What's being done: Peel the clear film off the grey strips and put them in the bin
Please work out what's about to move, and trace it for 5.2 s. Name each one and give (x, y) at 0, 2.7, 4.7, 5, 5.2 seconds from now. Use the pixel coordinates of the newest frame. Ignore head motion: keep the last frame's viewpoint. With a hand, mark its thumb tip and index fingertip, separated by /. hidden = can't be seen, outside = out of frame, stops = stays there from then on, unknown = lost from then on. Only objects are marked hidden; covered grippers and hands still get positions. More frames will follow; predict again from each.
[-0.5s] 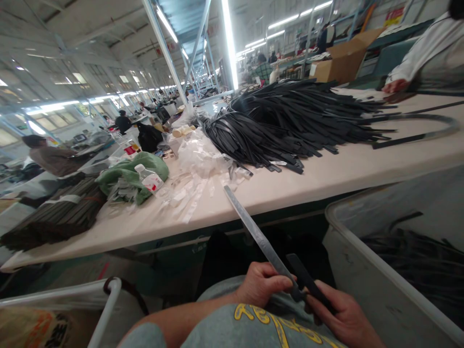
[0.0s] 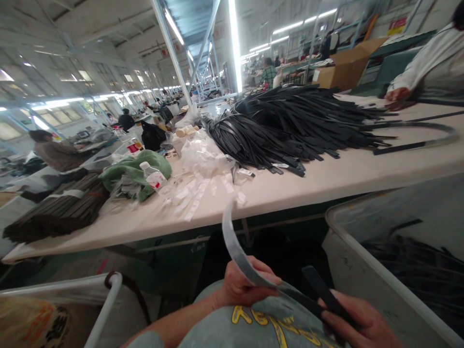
dark grey strip: (262, 281) (187, 295) hidden hidden hidden
clear film sleeve: (235, 251) (176, 283) hidden hidden hidden
dark grey strip: hidden (274, 232) (410, 274) (299, 243) (291, 245)
left hand: (277, 293)/(281, 285) (165, 246)/(170, 244) unknown

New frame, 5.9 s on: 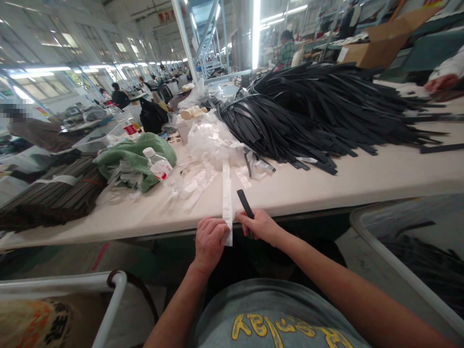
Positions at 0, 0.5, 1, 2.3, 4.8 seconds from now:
dark grey strip: (247, 208) (247, 196) (256, 191) (284, 239) (344, 308)
clear film sleeve: (227, 203) (230, 202) (235, 198) (262, 205) (288, 236)
left hand: (226, 227)/(229, 233) (214, 221)/(217, 214) (243, 221)/(244, 227) (285, 239)/(285, 241) (355, 316)/(345, 314)
right hand: (235, 217)/(237, 225) (236, 208)/(239, 212) (246, 201)/(245, 209) (300, 262)/(292, 275) unknown

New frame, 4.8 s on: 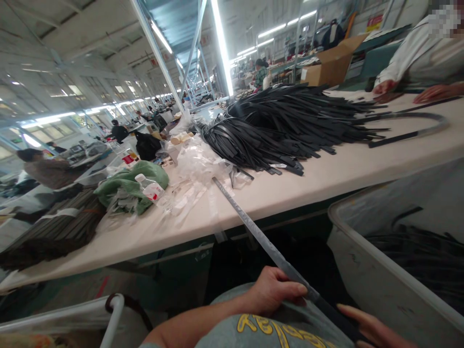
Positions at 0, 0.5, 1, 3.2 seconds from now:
dark grey strip: (304, 287) (308, 271) (266, 262) hidden
clear film sleeve: (257, 232) (266, 232) (256, 247) hidden
left hand: (309, 291)/(308, 293) (315, 282)/(318, 282) (225, 185)/(230, 184) (217, 245)/(219, 249)

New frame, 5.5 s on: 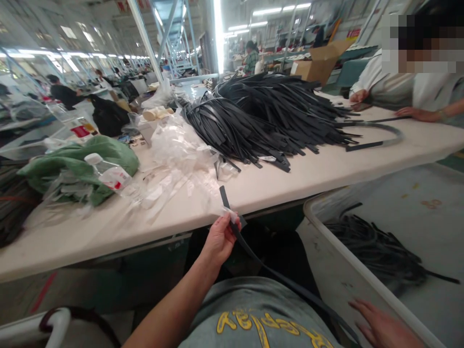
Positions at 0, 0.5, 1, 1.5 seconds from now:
dark grey strip: (279, 277) (250, 231) (251, 252) (249, 257)
clear film sleeve: (221, 203) (212, 209) (210, 213) (208, 213)
left hand: (230, 212)/(231, 215) (214, 219)/(218, 221) (217, 226)/(221, 227) (216, 227)/(219, 229)
right hand: (352, 316)/(349, 309) (258, 244)/(251, 247) (264, 265)/(264, 280) (265, 270)/(273, 293)

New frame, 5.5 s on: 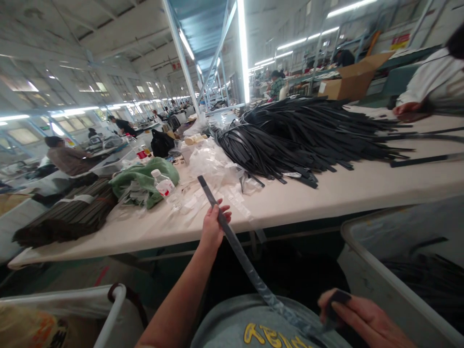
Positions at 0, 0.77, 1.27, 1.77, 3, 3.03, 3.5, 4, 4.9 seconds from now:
dark grey strip: (260, 283) (290, 253) (414, 291) hidden hidden hidden hidden hidden hidden
clear film sleeve: (250, 271) (290, 284) (367, 331) hidden hidden hidden hidden hidden hidden
dark grey strip: hidden hidden hidden hidden (308, 198) (311, 204) (294, 261) (316, 301) (288, 236)
clear film sleeve: hidden hidden hidden (248, 221) (237, 224) (238, 223) (262, 217) (243, 209) (241, 221)
left hand: (219, 204)/(222, 202) (286, 259)/(287, 252) (278, 269)/(282, 277) (269, 241)/(268, 241) (254, 253)/(252, 254) (254, 252)/(253, 254) (281, 237)/(285, 239) (271, 228)/(274, 232) (264, 246)/(270, 247)
right hand: (325, 288)/(315, 300) (302, 234)/(282, 236) (455, 229)/(433, 228) unknown

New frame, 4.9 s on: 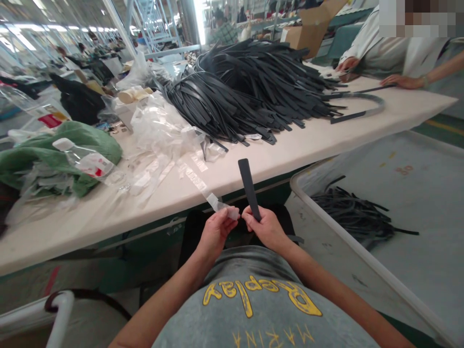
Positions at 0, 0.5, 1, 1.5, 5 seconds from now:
dark grey strip: (252, 196) (251, 196) (256, 205) (238, 228) (278, 237)
clear film sleeve: (204, 190) (211, 194) (197, 190) (196, 189) (232, 203)
left hand: (229, 210)/(235, 210) (235, 214)/(240, 212) (223, 204)/(224, 209) (217, 199)/(219, 204) (278, 233)/(279, 239)
right hand: (242, 215)/(244, 221) (240, 214)/(243, 221) (257, 225)/(258, 239) (247, 245)/(253, 257) unknown

